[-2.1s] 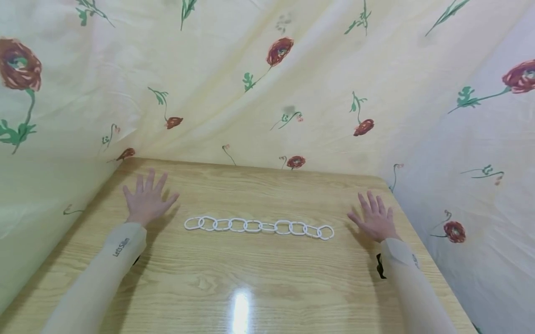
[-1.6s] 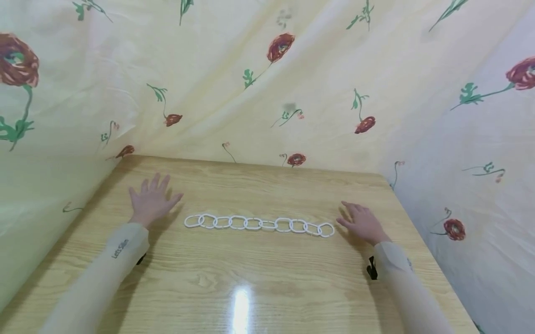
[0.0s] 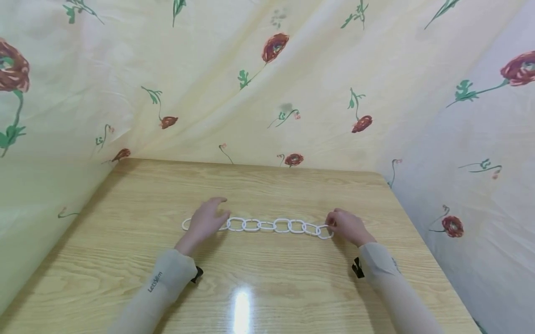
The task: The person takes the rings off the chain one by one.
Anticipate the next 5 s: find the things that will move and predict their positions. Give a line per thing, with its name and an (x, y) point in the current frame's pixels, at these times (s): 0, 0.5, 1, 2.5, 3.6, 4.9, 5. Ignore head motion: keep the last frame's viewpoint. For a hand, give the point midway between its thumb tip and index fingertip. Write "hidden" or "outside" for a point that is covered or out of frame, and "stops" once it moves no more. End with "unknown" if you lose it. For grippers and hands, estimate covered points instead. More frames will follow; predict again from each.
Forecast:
white plastic ring chain: (251, 225) (252, 225) (253, 225) (243, 225) (247, 227) (253, 239) (252, 239)
white plastic ring: (325, 231) (323, 226) (318, 218) (308, 223) (301, 218) (295, 216) (293, 215)
white plastic ring: (311, 229) (309, 228) (309, 225) (299, 233) (293, 230) (276, 218) (273, 216)
left hand: (237, 205) (251, 212) (259, 214) (305, 227) (306, 237) (281, 223) (279, 222)
right hand: (336, 228) (336, 222) (334, 217) (324, 218) (318, 216) (312, 211) (310, 211)

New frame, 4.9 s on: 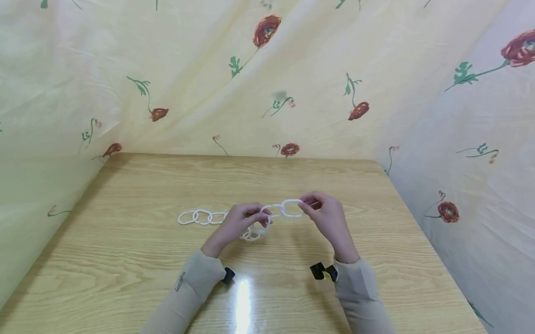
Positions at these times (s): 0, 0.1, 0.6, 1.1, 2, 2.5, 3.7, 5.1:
white plastic ring chain: (249, 233) (248, 233) (240, 231) stops
white plastic ring: (292, 208) (290, 207) (283, 203) (278, 201) (279, 193) (276, 192) (275, 194) (279, 189)
white plastic ring: (273, 211) (270, 209) (263, 204) (258, 199) (262, 197) (264, 198) (270, 204) (268, 202)
left hand: (277, 216) (275, 215) (268, 209) (262, 203) (266, 202) (269, 204) (274, 210) (273, 208)
right hand: (308, 203) (307, 203) (299, 200) (294, 200) (294, 196) (288, 198) (287, 199) (294, 193)

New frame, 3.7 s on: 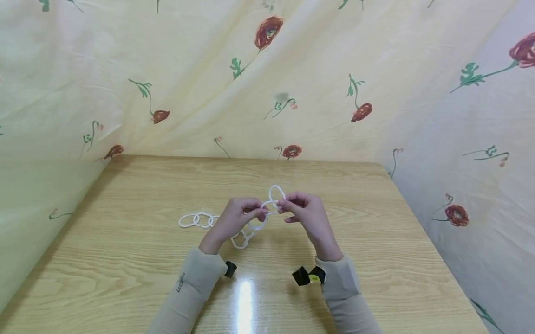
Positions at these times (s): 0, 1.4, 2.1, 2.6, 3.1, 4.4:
white plastic ring: (277, 197) (280, 192) (282, 195) (290, 193) (317, 189) (329, 204)
right hand: (288, 203) (295, 196) (298, 194) (308, 191) (334, 187) (346, 202)

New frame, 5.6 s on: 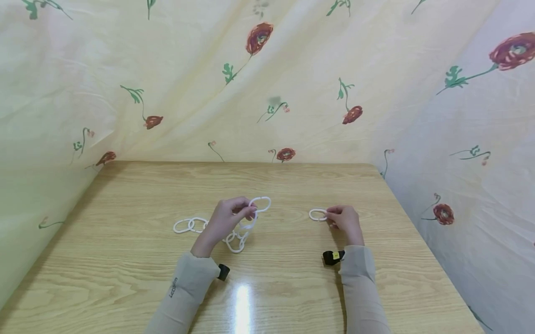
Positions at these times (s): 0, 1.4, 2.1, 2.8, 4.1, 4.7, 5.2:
white plastic ring: (260, 204) (259, 203) (259, 206) (258, 209) (264, 210) (264, 216) (262, 219)
left hand: (263, 210) (263, 210) (263, 212) (260, 217) (253, 218) stops
right hand: (336, 214) (305, 204) (274, 212) (273, 212) (279, 211) (279, 215) (276, 219)

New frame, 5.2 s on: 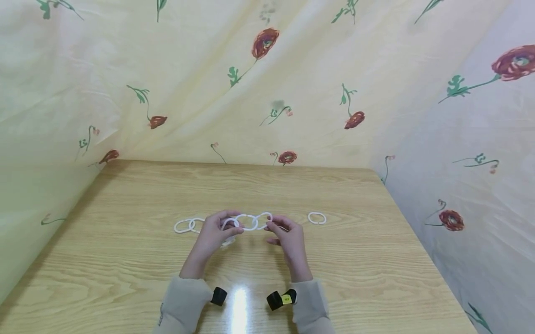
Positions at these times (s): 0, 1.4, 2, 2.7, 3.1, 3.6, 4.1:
white plastic ring: (262, 221) (259, 224) (261, 225) (263, 225) (263, 223) (267, 222) (281, 217)
left hand: (251, 222) (260, 228) (261, 231) (262, 230) (259, 228) stops
right hand: (276, 221) (273, 221) (273, 221) (275, 221) (276, 221) (282, 220) (297, 218)

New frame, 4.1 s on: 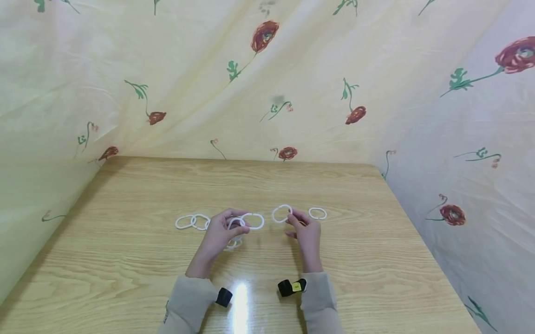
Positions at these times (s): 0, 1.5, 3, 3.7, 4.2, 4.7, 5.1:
white plastic ring: (282, 213) (298, 207) stops
right hand: (298, 214) (313, 209) (315, 212) (290, 213) (276, 224) (269, 234) (267, 235)

